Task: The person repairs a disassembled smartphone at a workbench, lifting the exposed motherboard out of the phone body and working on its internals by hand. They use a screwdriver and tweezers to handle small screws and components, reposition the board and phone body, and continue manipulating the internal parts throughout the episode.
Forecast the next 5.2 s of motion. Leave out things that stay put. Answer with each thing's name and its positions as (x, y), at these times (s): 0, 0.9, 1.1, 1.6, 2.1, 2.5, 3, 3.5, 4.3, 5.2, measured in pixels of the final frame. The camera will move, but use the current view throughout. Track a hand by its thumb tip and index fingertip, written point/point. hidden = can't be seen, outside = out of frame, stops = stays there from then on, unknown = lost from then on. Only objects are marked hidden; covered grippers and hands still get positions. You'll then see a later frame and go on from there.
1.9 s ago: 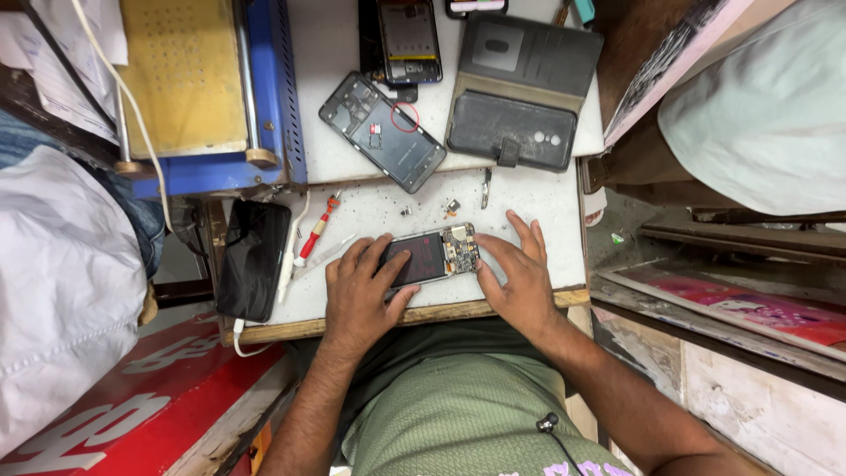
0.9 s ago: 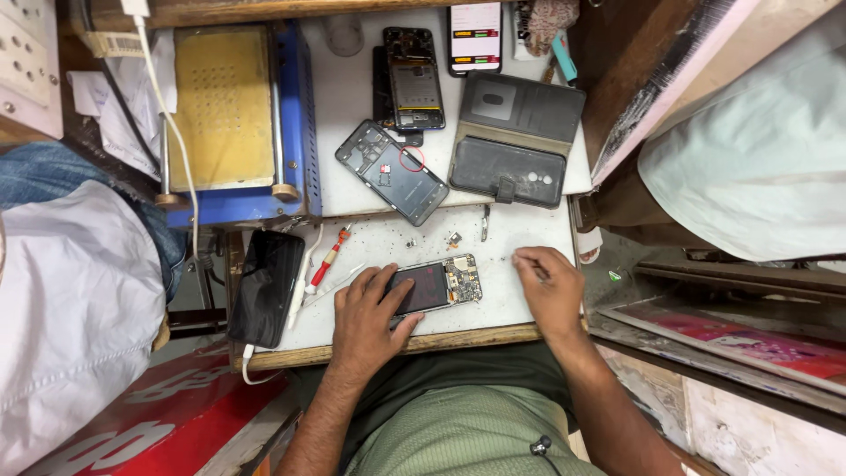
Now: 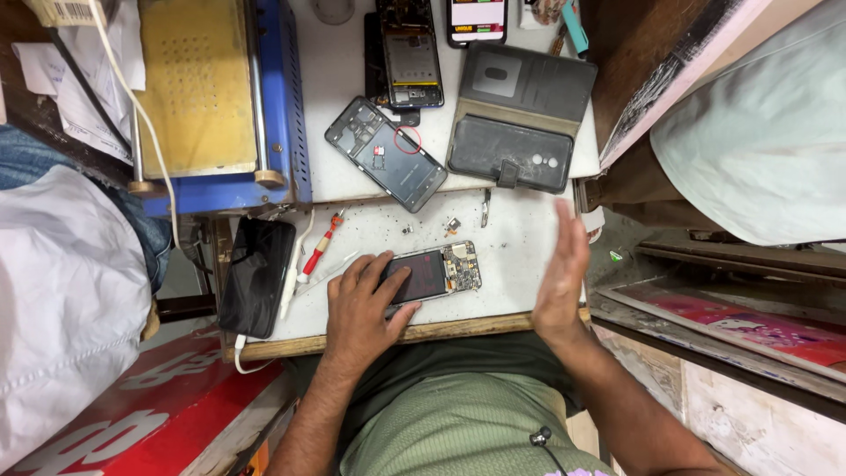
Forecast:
left hand: (416, 308)/(404, 270) (440, 304)/(435, 266) (449, 300)/(445, 260) (441, 298)/(435, 262) (460, 328)/(459, 285) (454, 325)/(454, 287) (450, 313)/(445, 284) (440, 310)/(441, 281) (445, 296)/(434, 260) (446, 300)/(438, 262)
right hand: (561, 281)/(579, 218) (465, 288)/(464, 268) (463, 289)/(464, 270) (464, 289)/(464, 271) (466, 288)/(464, 271) (471, 283)/(465, 271) stops

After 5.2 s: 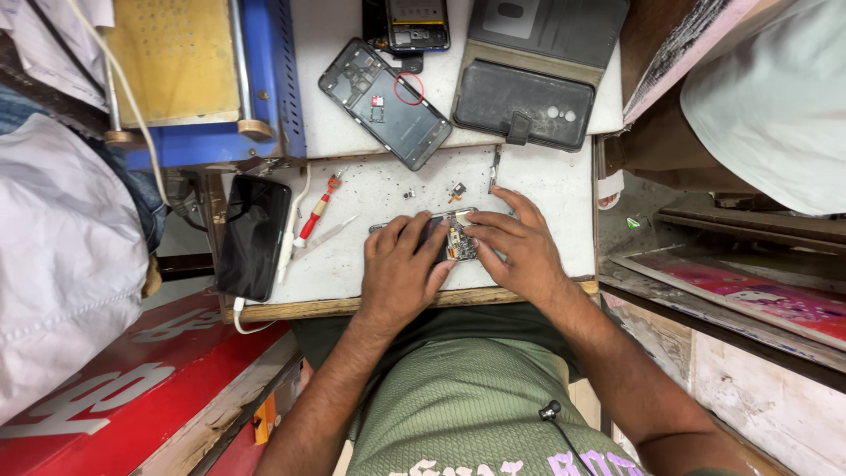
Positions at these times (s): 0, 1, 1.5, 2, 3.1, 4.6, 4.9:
left hand: (451, 266)/(443, 225) (447, 255)/(438, 221) (440, 255)/(436, 223) (435, 262)/(442, 239) (448, 269)/(455, 244) (412, 272)/(405, 227) (413, 272)/(406, 222)
right hand: (479, 245)/(471, 232) (479, 242)/(471, 229) (479, 240)/(470, 229) (478, 242)/(471, 229) (478, 242)/(472, 229) (515, 251)/(476, 233) (517, 243)/(475, 229)

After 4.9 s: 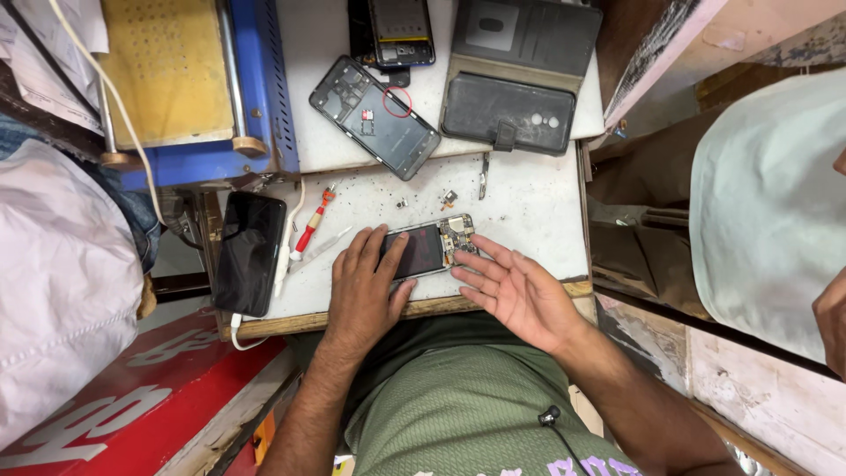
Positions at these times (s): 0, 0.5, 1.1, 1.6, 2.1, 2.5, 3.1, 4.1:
right hand: (512, 250)/(470, 238) (495, 229)/(459, 219) (500, 223)/(470, 210) (500, 226)/(476, 211) (463, 254)/(478, 204) (469, 249)/(479, 205) (487, 210)/(469, 227) (585, 200)/(522, 189)

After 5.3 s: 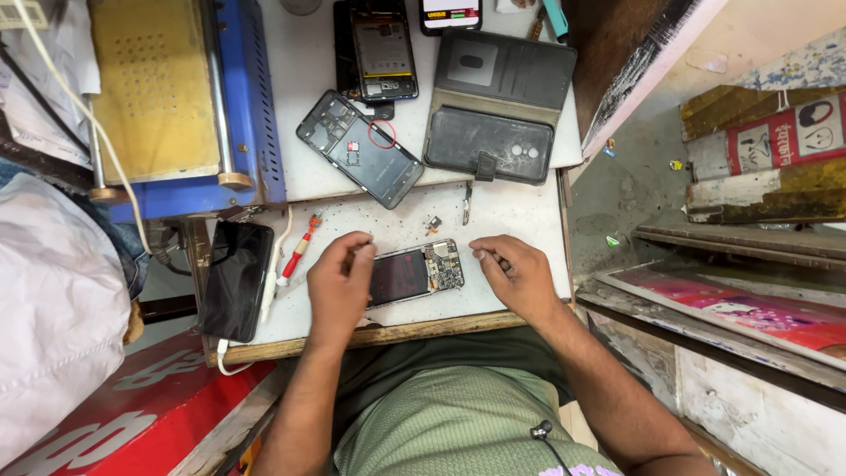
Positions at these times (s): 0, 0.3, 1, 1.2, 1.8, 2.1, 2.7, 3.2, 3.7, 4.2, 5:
left hand: (370, 248)/(368, 237) (366, 261)/(379, 259) (424, 277)/(425, 266) (448, 271)/(449, 258) (437, 275)/(443, 257) (442, 275)/(444, 258) (444, 274)/(443, 262) (442, 286)/(446, 267) stops

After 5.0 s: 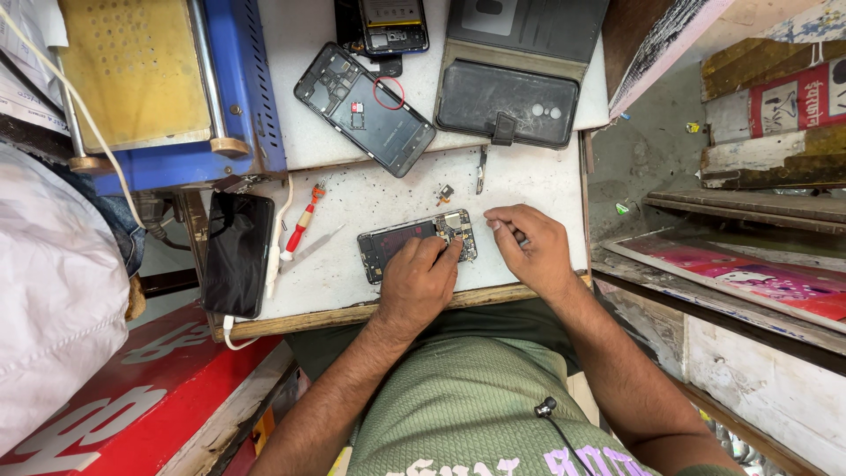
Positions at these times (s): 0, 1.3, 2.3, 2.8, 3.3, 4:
opened smartphone with exposed motherboard and battery: (416, 246) (416, 246) (463, 301) (469, 327) (465, 342) (462, 348)
left hand: (454, 261)/(458, 239) (392, 223)/(372, 180) (432, 266)/(433, 233) (436, 271)/(450, 261) (435, 270)/(452, 261) (439, 269)/(458, 259)
right hand: (497, 224)/(489, 214) (479, 246)/(477, 218) (493, 254)/(467, 256) (493, 272)/(467, 283) (500, 282)/(480, 308) (506, 290)/(489, 312)

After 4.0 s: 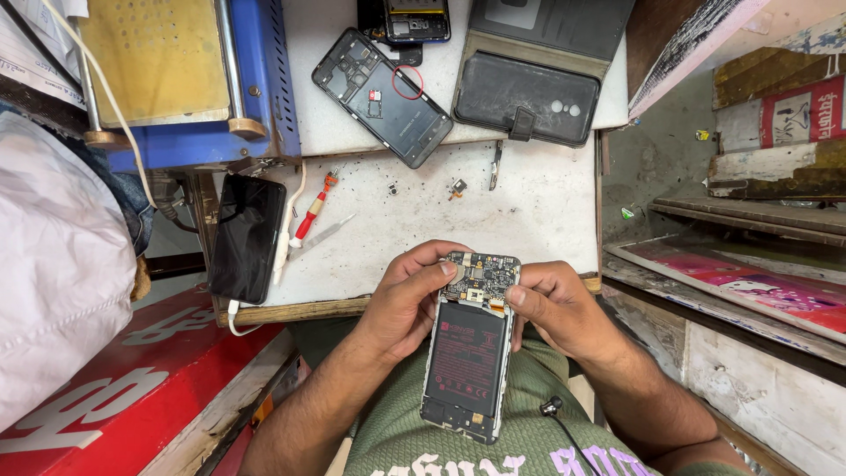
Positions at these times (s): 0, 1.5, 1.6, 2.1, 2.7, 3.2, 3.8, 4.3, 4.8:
opened smartphone with exposed motherboard and battery: (469, 346) (451, 297) (452, 302) (455, 322) (441, 270) (438, 265) (445, 263) (433, 244) (425, 243)
left hand: (450, 266)/(469, 257) (452, 293)/(453, 255) (455, 298)/(456, 258) (462, 323)/(458, 282) (468, 321)/(464, 248) (454, 300)/(459, 239) (463, 286)/(472, 252) (433, 274)/(456, 226) (436, 275)/(445, 216)
right hand: (517, 291)/(497, 312) (496, 256)/(479, 247) (495, 257)/(478, 256) (498, 266)/(479, 270) (496, 239)/(473, 233) (492, 252)/(464, 253) (498, 278)/(478, 247) (501, 238)/(488, 221) (537, 213)/(532, 196)

